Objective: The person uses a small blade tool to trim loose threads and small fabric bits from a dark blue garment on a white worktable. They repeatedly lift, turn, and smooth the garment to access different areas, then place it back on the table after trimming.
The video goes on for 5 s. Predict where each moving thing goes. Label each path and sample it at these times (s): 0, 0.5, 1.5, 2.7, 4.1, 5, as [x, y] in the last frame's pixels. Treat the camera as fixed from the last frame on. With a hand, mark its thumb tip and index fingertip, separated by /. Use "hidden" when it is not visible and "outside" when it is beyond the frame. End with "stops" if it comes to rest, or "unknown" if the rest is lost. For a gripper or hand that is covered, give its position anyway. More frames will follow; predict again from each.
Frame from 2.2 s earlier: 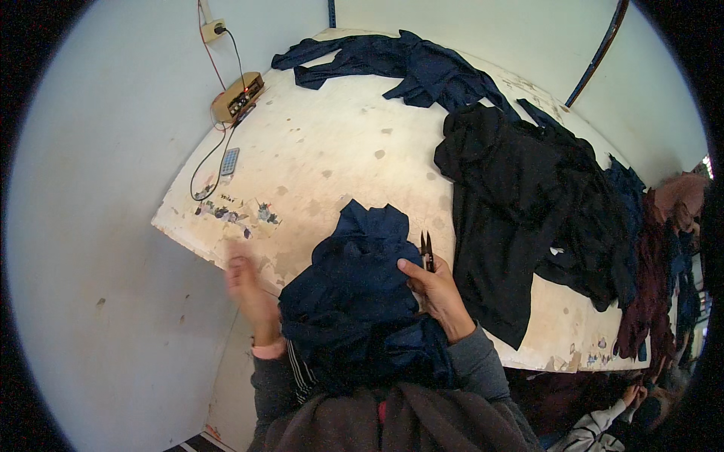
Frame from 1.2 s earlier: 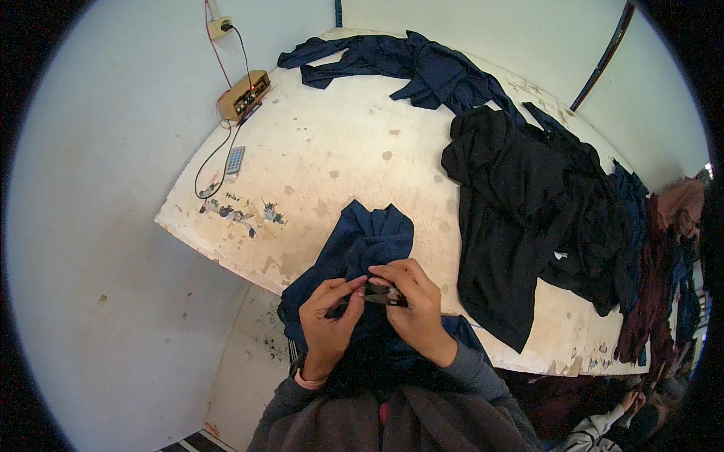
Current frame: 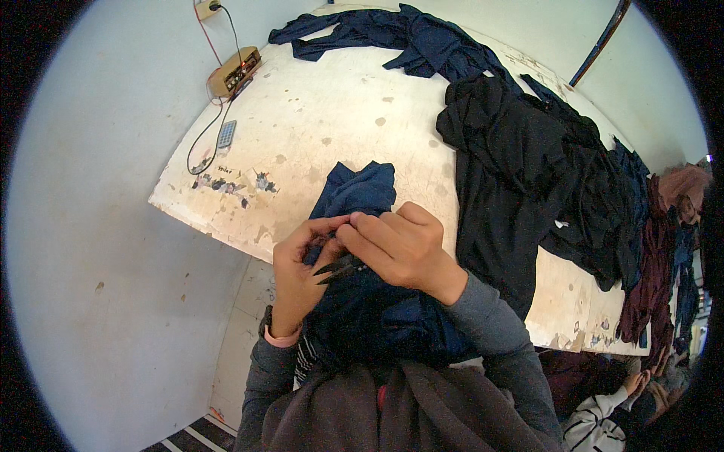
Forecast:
dark blue shirt with white flowers: [368, 305] [358, 295] [348, 250] outside [393, 168] [389, 176]
small black thread snips: [339, 269] [377, 240] [490, 194] hidden [429, 256] [359, 236]
left hand: [337, 239]/[341, 219] [348, 271]/[326, 236] [227, 202]/[236, 187] unknown
right hand: [355, 240]/[341, 228] [374, 258]/[366, 234] [506, 194]/[502, 183] unknown

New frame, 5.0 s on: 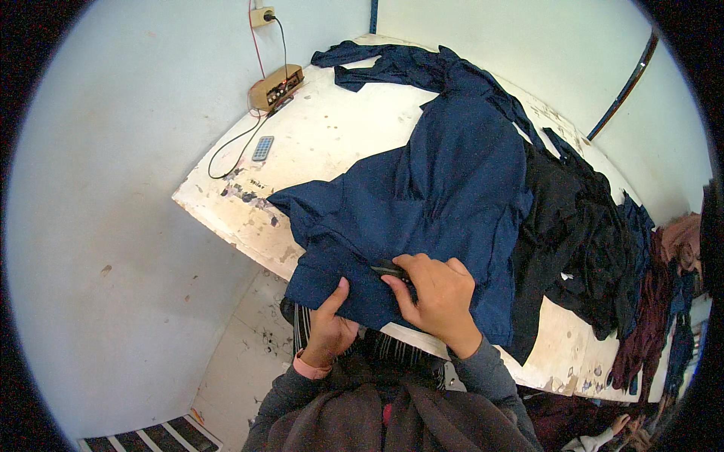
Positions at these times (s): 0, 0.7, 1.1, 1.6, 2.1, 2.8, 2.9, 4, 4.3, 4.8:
dark blue shirt with white flowers: [424, 220] [423, 208] [419, 195] [396, 212] [414, 214] [420, 222] [420, 223] [400, 226] [410, 222] [412, 215]
small black thread snips: [391, 272] [379, 255] [364, 243] [358, 276] [321, 308] [397, 313] [391, 311] [474, 204] [488, 166] [455, 265]
left hand: [340, 280]/[346, 263] [350, 289]/[349, 276] [347, 300]/[341, 288] [295, 304]/[300, 284] [332, 314]/[336, 285] [284, 245]/[303, 205] [282, 240]/[301, 199] [396, 289]/[381, 264] [361, 260]/[370, 241] [330, 257]/[349, 221]
right hand: [387, 279]/[398, 263] [375, 263]/[385, 250] [355, 255]/[365, 234] [349, 286]/[355, 265] [316, 319]/[307, 295] [368, 310]/[396, 297] [367, 312]/[395, 299] [437, 211]/[435, 205] [464, 156]/[472, 147] [432, 272]/[447, 242]

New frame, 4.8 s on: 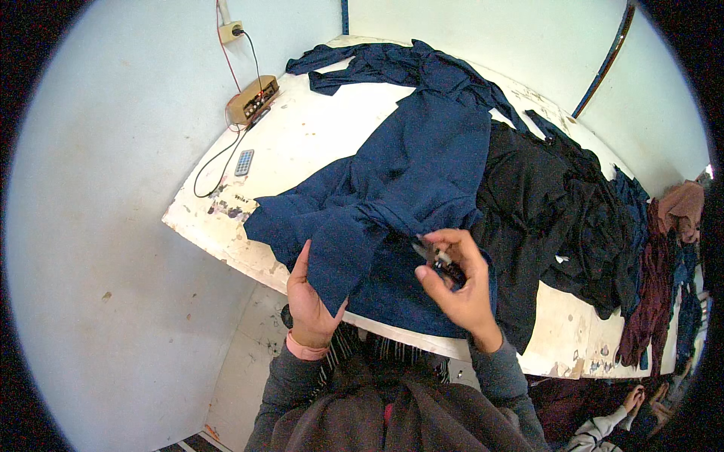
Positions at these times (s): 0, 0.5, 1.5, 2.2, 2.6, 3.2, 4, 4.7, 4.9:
dark blue shirt with white flowers: [390, 215] [393, 216] [393, 213] [427, 228] [422, 224] [415, 224] [364, 234] [408, 200] [386, 256]
small black thread snips: [439, 261] [409, 276] [455, 266] hidden hidden [543, 225] [393, 247] [468, 169] [485, 150]
left hand: [312, 265]/[329, 227] [328, 274]/[320, 243] [352, 262]/[330, 235] [337, 231]/[332, 215] [354, 200]/[348, 208] [320, 181]/[315, 185] [292, 276]/[297, 262] [297, 253]/[301, 226] [297, 271]/[299, 247]
right hand: [416, 270]/[429, 238] [378, 284]/[403, 252] [434, 262]/[426, 241] [556, 218]/[548, 216] [549, 220]/[542, 218] [517, 218]/[516, 207] [389, 246]/[403, 211] [561, 82]/[570, 54] [475, 161]/[476, 143]

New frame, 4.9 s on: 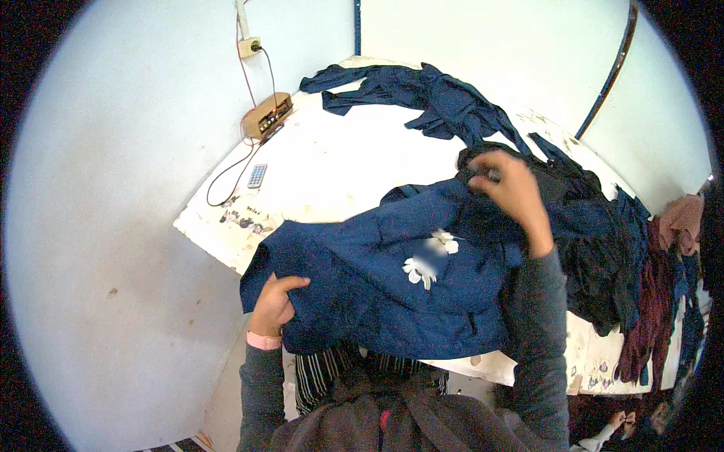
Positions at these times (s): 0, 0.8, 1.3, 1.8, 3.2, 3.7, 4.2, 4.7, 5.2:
dark blue shirt with white flowers: [390, 271] [392, 268] [387, 273] [385, 273] [382, 288] [378, 279] [398, 266] [390, 289] [387, 294]
small black thread snips: [486, 173] [408, 324] [414, 245] [419, 232] [438, 218] [507, 241] [510, 237] [512, 234] [407, 242]
left hand: [304, 282]/[307, 259] [347, 287]/[353, 277] [342, 260]/[340, 248] [339, 236]/[340, 229] [369, 242]/[369, 235] [301, 248]/[294, 232] [234, 205]/[226, 194] [282, 230]/[271, 223] [360, 226]/[356, 230]
right hand: [477, 183]/[478, 166] [416, 331]/[409, 309] [413, 249]/[418, 223] [415, 232]/[419, 220] [408, 216]/[411, 206] [491, 275]/[480, 252] [616, 250]/[617, 226] [494, 239]/[499, 234] [401, 250]/[411, 223]

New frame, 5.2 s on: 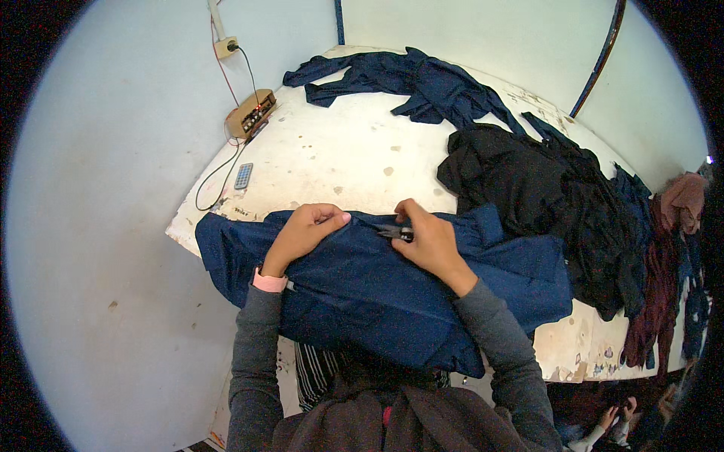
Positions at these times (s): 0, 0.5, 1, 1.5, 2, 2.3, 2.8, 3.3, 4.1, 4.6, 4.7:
dark blue shirt with white flowers: [379, 288] [375, 283] [371, 278] [368, 278] [394, 294] [387, 285] [382, 285] [368, 287] [356, 290] [350, 283] [351, 283]
small black thread snips: [396, 233] [433, 235] [479, 229] [517, 225] [461, 239] [469, 238] [450, 274] [407, 286] [418, 273] [483, 256] [478, 258]
left hand: [347, 220]/[343, 224] [311, 225]/[315, 226] [210, 214]/[215, 222] [235, 214]/[222, 196] [420, 260]/[415, 241] [373, 227]/[377, 213] [347, 246]/[357, 234] [349, 260]/[353, 256] [281, 237]/[286, 229] [203, 230]/[199, 223] [213, 234]/[202, 228]
right hand: [391, 242]/[399, 214] [410, 241]/[413, 232] [517, 234]/[520, 236] [491, 224]/[495, 226] [432, 241]/[434, 230] [451, 236]/[461, 220] [422, 277]/[429, 263] [416, 276]/[409, 266] [391, 298]/[395, 284] [457, 260]/[459, 263] [452, 261]/[454, 261]

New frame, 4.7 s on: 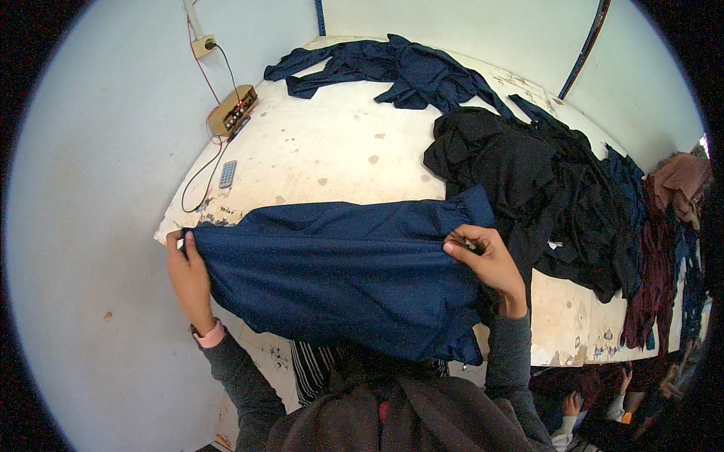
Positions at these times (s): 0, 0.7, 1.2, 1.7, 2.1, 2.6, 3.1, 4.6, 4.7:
dark blue shirt with white flowers: [339, 277] [369, 283] [342, 275] [337, 289] [346, 283] [331, 275] [336, 279] [344, 233] [336, 232]
small black thread snips: [469, 244] [423, 276] [428, 254] [411, 255] [437, 224] [359, 265] [380, 275] [429, 200] [436, 221]
left hand: [198, 236]/[187, 230] [360, 250]/[356, 254] [153, 205]/[163, 209] [329, 262]/[322, 217] [330, 269]/[317, 247] [345, 288]/[320, 252] [320, 265]/[303, 258] [224, 222]/[243, 188] [232, 295]/[279, 247]
right hand: [442, 248]/[444, 248] [396, 281]/[398, 269] [402, 264]/[410, 264] [387, 260]/[383, 255] [423, 228]/[430, 211] [371, 273]/[364, 255] [359, 275]/[362, 258] [419, 186]/[412, 175] [424, 225]/[415, 218]

